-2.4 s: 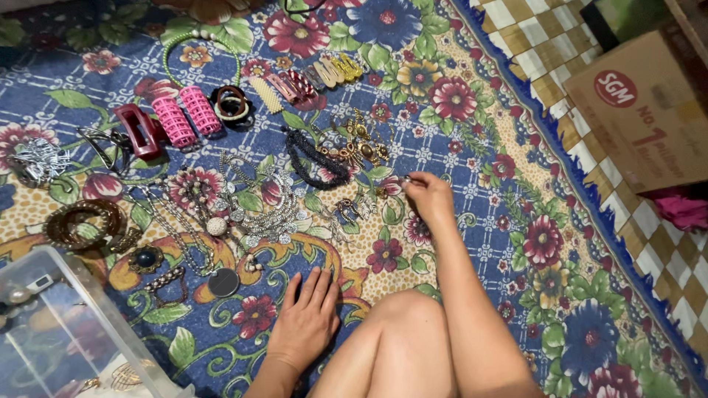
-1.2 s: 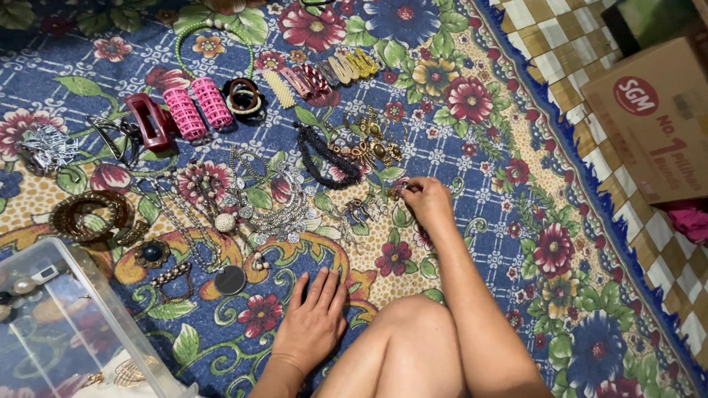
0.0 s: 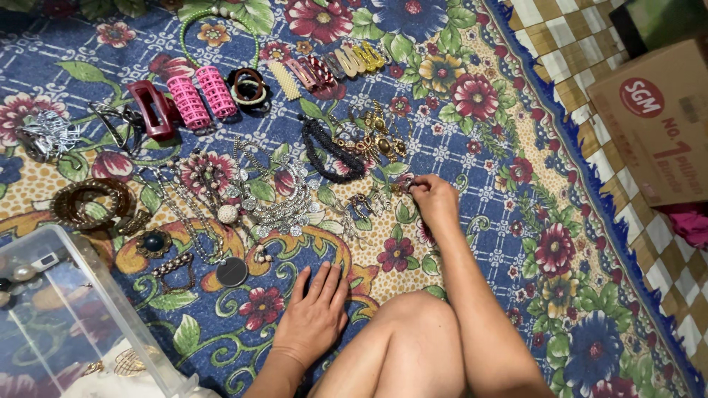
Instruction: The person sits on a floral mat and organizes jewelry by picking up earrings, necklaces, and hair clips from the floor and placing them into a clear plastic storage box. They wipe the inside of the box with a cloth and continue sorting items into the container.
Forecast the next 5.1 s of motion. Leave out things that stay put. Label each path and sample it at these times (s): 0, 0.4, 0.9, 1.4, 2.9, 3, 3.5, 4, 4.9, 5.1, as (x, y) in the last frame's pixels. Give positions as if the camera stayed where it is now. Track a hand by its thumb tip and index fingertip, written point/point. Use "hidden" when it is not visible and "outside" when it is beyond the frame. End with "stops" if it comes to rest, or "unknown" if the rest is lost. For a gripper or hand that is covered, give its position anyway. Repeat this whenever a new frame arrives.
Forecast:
gold drop earring: (377, 121) (377, 121) (377, 121) (385, 129) (379, 112) (376, 114) (376, 117) (381, 115) (389, 126) (396, 133)
right hand: (414, 187)/(418, 180) (398, 195)/(397, 177) (401, 193)/(403, 178) (387, 132)/(397, 123) (386, 134)/(410, 80) (384, 138)/(408, 81) (378, 143)/(406, 80) (384, 143)/(409, 79) (411, 138)/(408, 76) (405, 126)/(415, 92)

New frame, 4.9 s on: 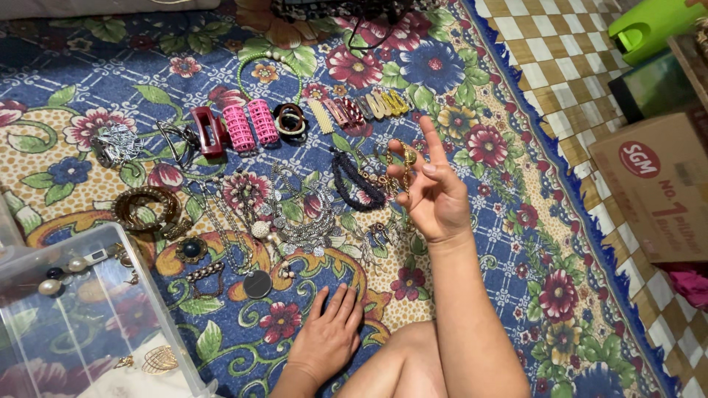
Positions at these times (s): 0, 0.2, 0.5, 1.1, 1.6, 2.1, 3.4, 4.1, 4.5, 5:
clear plastic drawer with pink handle: (88, 323) (88, 323) (88, 323) (88, 323) (88, 323) (88, 323) (88, 323) (122, 335) (110, 337) (72, 370)
gold drop earring: (409, 156) (413, 164) (406, 154) (398, 142) (399, 146) (396, 151) hidden hidden hidden hidden
left hand: (358, 334)/(357, 302) (358, 335)/(358, 302) (357, 333)/(358, 301) (358, 330)/(357, 298) (357, 330)/(357, 296) (357, 330)/(356, 297) (95, 372)/(96, 340) (30, 344)/(21, 328) (18, 348)/(7, 334) outside
right hand: (427, 167)/(426, 116) (420, 158)/(430, 131) (442, 153)/(458, 135) (408, 144)/(410, 126) (397, 152)/(399, 137) (400, 153)/(400, 146) (314, 327)/(310, 312) (85, 319)/(75, 311) (100, 306)/(103, 301) (120, 380)/(117, 377)

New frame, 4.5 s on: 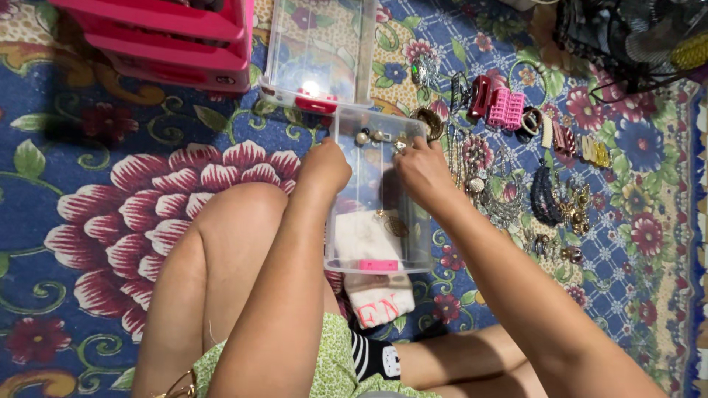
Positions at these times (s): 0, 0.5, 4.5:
small silver ring: hidden (433, 220) (603, 261)
right hand: (404, 168)/(402, 166) (442, 214)/(434, 212) (610, 263)/(604, 263)

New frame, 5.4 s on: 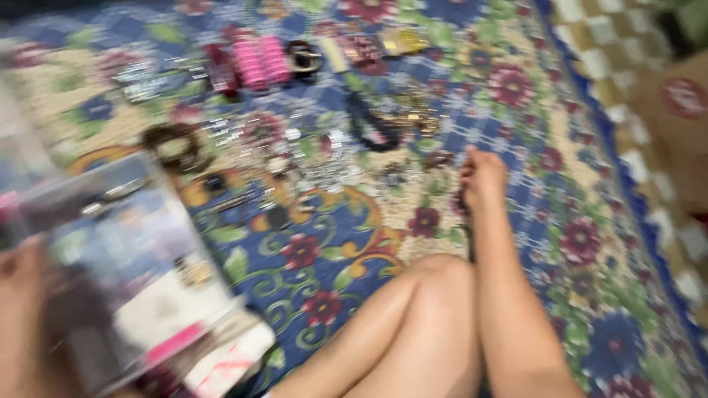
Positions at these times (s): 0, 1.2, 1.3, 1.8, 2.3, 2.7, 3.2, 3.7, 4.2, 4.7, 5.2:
silver jewelry piece with dark stone: (183, 263) (173, 272) (166, 272) (135, 229) (142, 252) (139, 261) (145, 273) (153, 257) (146, 262) (138, 277) (143, 272)
right hand: (469, 148)/(473, 156) (164, 281)/(164, 269) (155, 277)/(157, 265) (110, 243)/(111, 235) (131, 280)/(133, 255) (132, 272)/(134, 264) (149, 274)/(142, 273) (169, 258)/(165, 248) (160, 259)/(148, 257) (131, 281)/(129, 279) (152, 268)/(148, 270)

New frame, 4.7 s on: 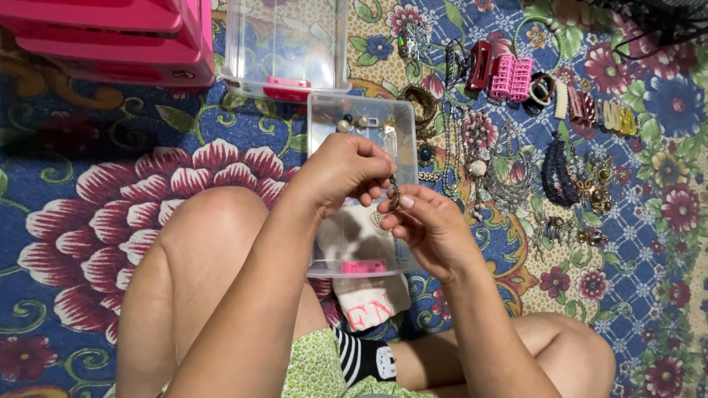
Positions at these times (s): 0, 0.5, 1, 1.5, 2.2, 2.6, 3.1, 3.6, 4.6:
silver jewelry piece with dark stone: (394, 195) (399, 193) (405, 191) (404, 194) (428, 230) (441, 203) (431, 194) (426, 197) (426, 197)
left hand: (390, 166)/(390, 172) (394, 164)/(390, 170) (395, 159)/(398, 163) (396, 167)/(399, 168) (425, 225)/(433, 220) (385, 143)/(386, 145) (367, 125)/(369, 129) (313, 100)/(316, 105) (310, 104)/(308, 102)
right hand: (406, 197)/(393, 193) (414, 195)/(398, 193) (427, 190)/(404, 193) (416, 199)/(408, 193) (431, 242)/(433, 234) (441, 208)/(446, 205) (430, 200)/(438, 199) (455, 174)/(452, 165) (357, 121)/(364, 110)

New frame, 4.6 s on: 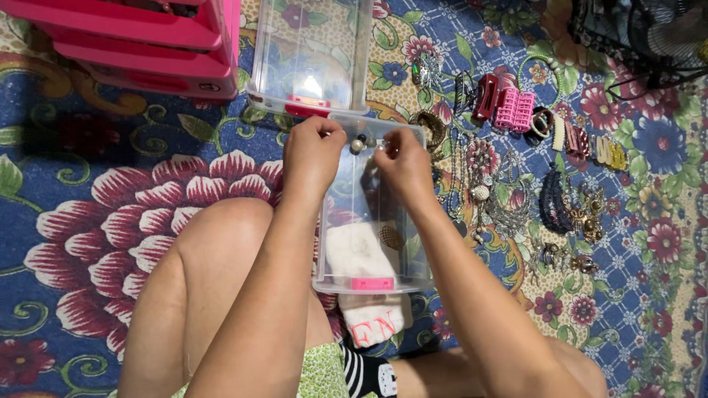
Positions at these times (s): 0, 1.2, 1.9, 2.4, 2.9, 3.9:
pearl earring: (356, 145) (360, 151) (463, 251) (446, 228) stops
pearl earring: hidden hidden hidden hidden (487, 230) (462, 236)
left hand: (340, 132)/(337, 130) (343, 131)/(341, 130) (346, 135)/(346, 135) (349, 135)/(349, 135) stops
right hand: (379, 150)/(386, 141) (357, 158)/(367, 149) (475, 246)/(471, 241) (448, 229)/(455, 222) (483, 230)/(481, 221) (444, 238)/(463, 241)

